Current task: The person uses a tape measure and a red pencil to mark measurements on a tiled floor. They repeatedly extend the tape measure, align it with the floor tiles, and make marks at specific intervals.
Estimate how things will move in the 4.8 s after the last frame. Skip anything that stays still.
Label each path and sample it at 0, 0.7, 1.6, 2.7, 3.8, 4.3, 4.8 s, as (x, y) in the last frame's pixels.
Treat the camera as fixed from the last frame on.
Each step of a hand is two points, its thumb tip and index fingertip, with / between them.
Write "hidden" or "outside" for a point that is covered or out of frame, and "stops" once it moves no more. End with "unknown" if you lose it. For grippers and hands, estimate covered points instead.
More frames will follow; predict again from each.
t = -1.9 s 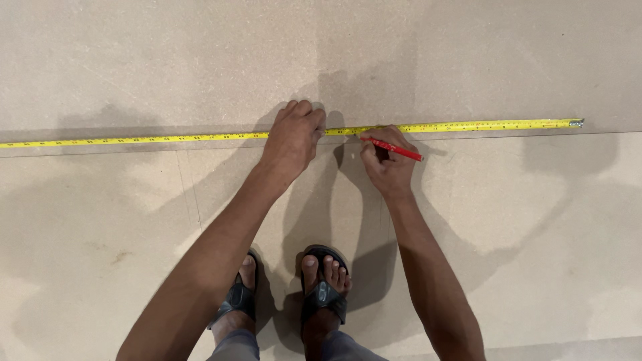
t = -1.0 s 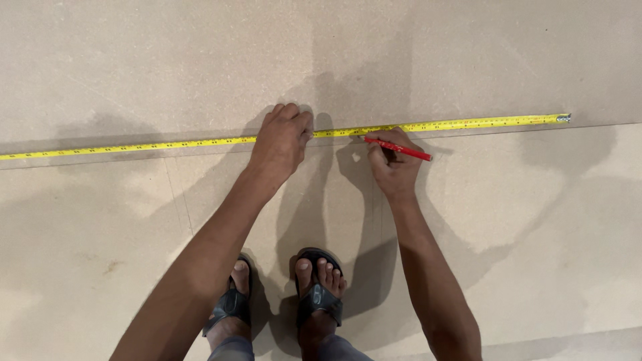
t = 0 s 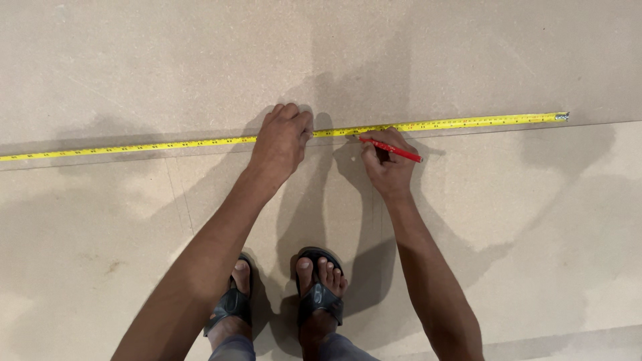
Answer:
yellow tape measure: (321, 133) (321, 132) (319, 131) (361, 128) (388, 128) (384, 130) (384, 132)
red pencil: (391, 149) (392, 149) (405, 155) (407, 132) (468, 128) (464, 136) (466, 137)
left hand: (305, 135)/(308, 132) (307, 134)/(308, 131) (302, 134)/(304, 131) (288, 134)/(290, 128) (257, 146)/(258, 139) (276, 145)/(276, 138) (282, 143)/(283, 137)
right hand: (367, 143)/(364, 135) (368, 144)/(365, 136) (388, 140)/(386, 127) (402, 131)/(408, 111) (455, 124)/(478, 106) (453, 128)/(485, 114) (459, 127)/(489, 114)

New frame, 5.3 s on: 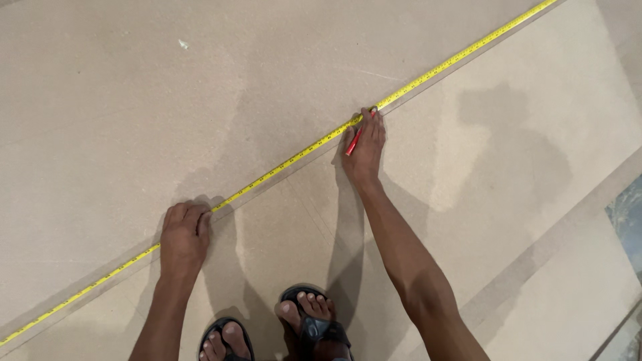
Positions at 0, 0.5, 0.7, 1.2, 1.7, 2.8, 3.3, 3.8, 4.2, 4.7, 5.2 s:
yellow tape measure: (288, 163) (283, 165) (252, 179) (248, 180) (245, 182) (239, 185) (224, 188) (209, 198) (212, 197) (238, 184) (244, 191)
red pencil: (360, 132) (358, 137) (363, 131) (310, 152) (310, 153) (304, 158) (282, 191) (277, 174) (303, 184) (299, 178) (310, 161)
left hand: (208, 216)/(206, 208) (204, 215)/(201, 208) (203, 210)/(202, 204) (204, 211)/(202, 205) (203, 210)/(202, 204) (212, 206)/(207, 201) (195, 208)/(190, 205) (188, 212)/(184, 209) (190, 210)/(185, 207) (193, 211)/(189, 208) (193, 218)/(191, 216)
right hand: (349, 130)/(365, 109) (353, 130)/(365, 110) (354, 130)/(362, 108) (302, 153)/(296, 142) (302, 152)/(296, 146) (297, 157)/(287, 146) (276, 186)/(266, 174) (260, 180)/(256, 175) (288, 178)/(278, 169) (290, 171)/(280, 163) (304, 161)/(293, 153)

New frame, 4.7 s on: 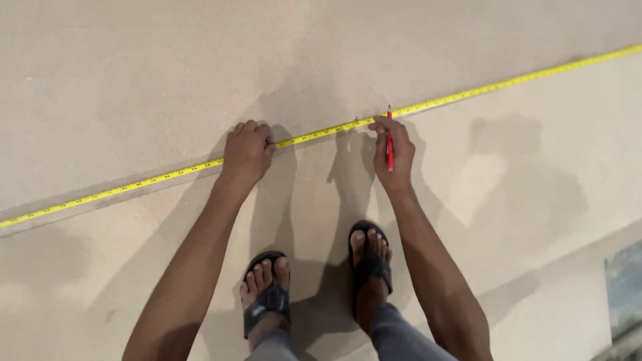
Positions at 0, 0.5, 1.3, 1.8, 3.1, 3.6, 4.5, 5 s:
yellow tape measure: (321, 133) (330, 140) (325, 139) (314, 140) (345, 133) (349, 131) (316, 139) (320, 139)
red pencil: (390, 139) (397, 130) (401, 127) (399, 125) (399, 126) (394, 131) (369, 133) (368, 133)
left hand: (272, 147)/(270, 142) (277, 150)/(277, 148) (282, 151)/(280, 148) (279, 151)/(277, 147) (276, 153)/(274, 146) (279, 151)/(277, 144) (287, 148)/(286, 145) (286, 149)/(286, 146)
right hand: (382, 131)/(378, 120) (389, 128)/(384, 117) (393, 125)/(389, 117) (391, 121)/(388, 116) (389, 126)/(387, 115) (384, 129)/(383, 113) (362, 128)/(359, 121) (362, 133)/(358, 120)

